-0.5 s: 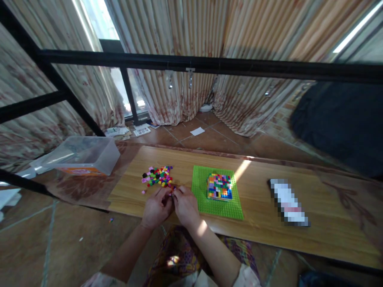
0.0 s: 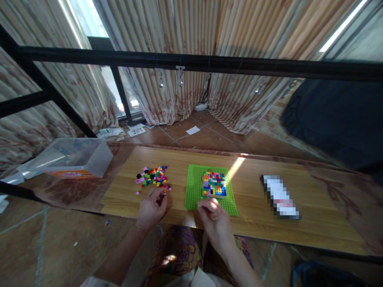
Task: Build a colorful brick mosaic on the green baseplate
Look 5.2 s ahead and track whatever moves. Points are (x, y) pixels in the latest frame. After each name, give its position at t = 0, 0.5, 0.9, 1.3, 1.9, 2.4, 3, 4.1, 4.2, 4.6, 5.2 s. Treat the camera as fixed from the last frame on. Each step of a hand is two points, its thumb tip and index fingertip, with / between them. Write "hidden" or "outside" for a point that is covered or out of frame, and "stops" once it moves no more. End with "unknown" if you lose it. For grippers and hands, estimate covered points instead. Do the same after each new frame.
small toy brick: (198, 204) (229, 190) (221, 183) (222, 183) (225, 183) (222, 183) (221, 182) hidden hidden hidden hidden
small light toy brick: hidden hidden hidden hidden hidden hidden hidden hidden (172, 183) (193, 199) (225, 184)
right hand: (201, 208)/(196, 206) (230, 191)/(229, 190) (223, 183)/(222, 186) (223, 184)/(221, 186) (225, 185)/(225, 185) (223, 185)/(223, 183) (221, 182)/(223, 182) (170, 185)/(168, 187) (173, 185)/(171, 185) (194, 202)/(193, 201) (227, 187)/(225, 186)

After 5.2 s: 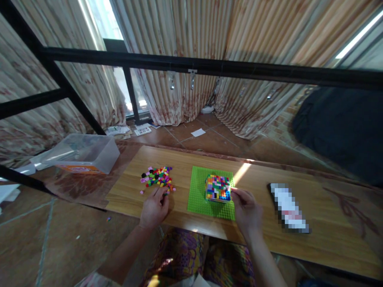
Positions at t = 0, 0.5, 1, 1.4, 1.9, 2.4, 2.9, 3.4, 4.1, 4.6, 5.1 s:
small light toy brick: (231, 190) (229, 186) (228, 182) (230, 185) (231, 187) (229, 186) hidden hidden hidden hidden hidden
small pink toy brick: hidden hidden hidden hidden hidden (175, 189) (175, 189) (175, 191) (228, 195) (230, 187) (232, 187)
right hand: (233, 193)/(231, 192) (230, 190)/(228, 185) (230, 191)/(229, 182) (231, 191)/(231, 183) (230, 188)/(232, 185) (229, 188)/(231, 184) (230, 186)/(231, 184) (177, 193)/(174, 191) (227, 198)/(226, 196) (229, 188)/(229, 186) (230, 190)/(231, 185)

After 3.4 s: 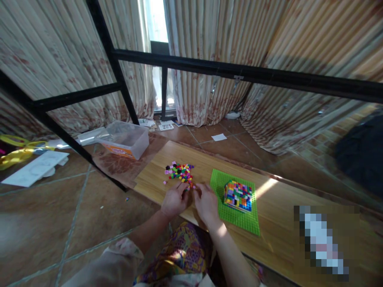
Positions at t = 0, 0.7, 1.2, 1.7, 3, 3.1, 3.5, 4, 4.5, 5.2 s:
small pink toy brick: (194, 187) (249, 205) (252, 197) (254, 198) (252, 197) (252, 197) (253, 197) hidden hidden hidden
right hand: (197, 190)/(193, 187) (249, 207)/(247, 206) (252, 198)/(251, 196) (253, 200)/(252, 196) (252, 196)/(251, 197) (252, 196)/(251, 197) (251, 196)/(251, 197) (250, 198)/(253, 199) (251, 199)/(254, 199) (252, 195)/(249, 198)

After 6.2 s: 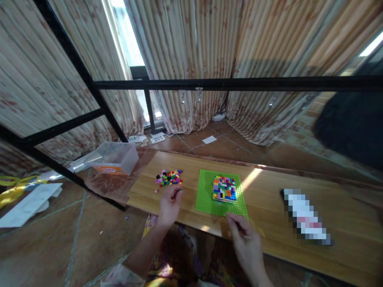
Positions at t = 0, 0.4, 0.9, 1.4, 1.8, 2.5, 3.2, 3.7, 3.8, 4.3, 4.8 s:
small green toy brick: (182, 189) (211, 194) (223, 201) (234, 213) (240, 190) (238, 189) (235, 187) hidden hidden hidden hidden
left hand: (182, 192)/(182, 188) (210, 197)/(212, 191) (224, 202)/(222, 197) (234, 216)/(233, 210) (231, 208)/(232, 195) (235, 210)/(234, 191) (235, 209)/(236, 190) (228, 208)/(229, 191) (220, 208)/(221, 194) (177, 196)/(178, 193) (181, 193)/(181, 192)
right hand: (229, 220)/(226, 217) (245, 238)/(239, 233) (245, 225)/(240, 219) (238, 219)/(234, 213) (243, 193)/(239, 192) (239, 191)/(236, 190) (236, 188)/(234, 187) (236, 188)/(233, 189) (239, 188)/(235, 190) (249, 207)/(246, 207) (247, 206)/(244, 207)

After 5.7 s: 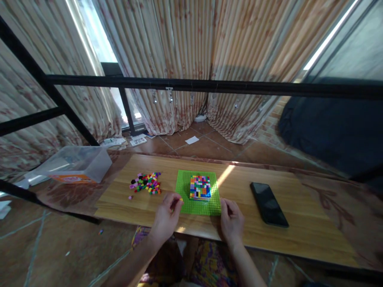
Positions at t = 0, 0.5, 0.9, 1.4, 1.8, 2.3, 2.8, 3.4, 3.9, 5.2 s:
small orange toy brick: (181, 200) (204, 202) (208, 201) (214, 192) (211, 191) (211, 189) (210, 190) hidden hidden hidden
left hand: (181, 201)/(182, 201) (202, 207)/(208, 208) (201, 208)/(206, 205) (168, 198)/(170, 196) (169, 199)/(171, 197) (169, 199)/(171, 197) (169, 199)/(172, 197) (169, 199)/(172, 198) (169, 200)/(172, 198) (206, 207)/(206, 204)
right hand: (224, 202)/(219, 203) (206, 207)/(204, 203) (211, 205)/(210, 202) (215, 193)/(214, 192) (212, 193)/(211, 193) (211, 191)/(212, 190) (211, 191)/(211, 191) (212, 186)/(216, 198) (209, 187)/(213, 194) (208, 212)/(204, 205)

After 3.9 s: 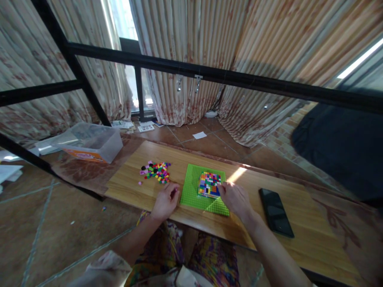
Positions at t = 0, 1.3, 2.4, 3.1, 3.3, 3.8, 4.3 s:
small magenta toy brick: hidden (217, 205) (219, 190) (219, 190) (218, 189) hidden hidden
left hand: (178, 191)/(181, 190) (220, 205)/(218, 202) (215, 202)/(217, 191) (215, 202)/(219, 191) (214, 202)/(217, 192) (181, 197)/(183, 189) (168, 186)/(170, 181)
right hand: (219, 185)/(222, 193) (220, 211)/(216, 203) (221, 191)/(220, 193) (220, 191)/(219, 192) (220, 189)/(219, 192) (231, 196)/(225, 198) (233, 204)/(230, 205)

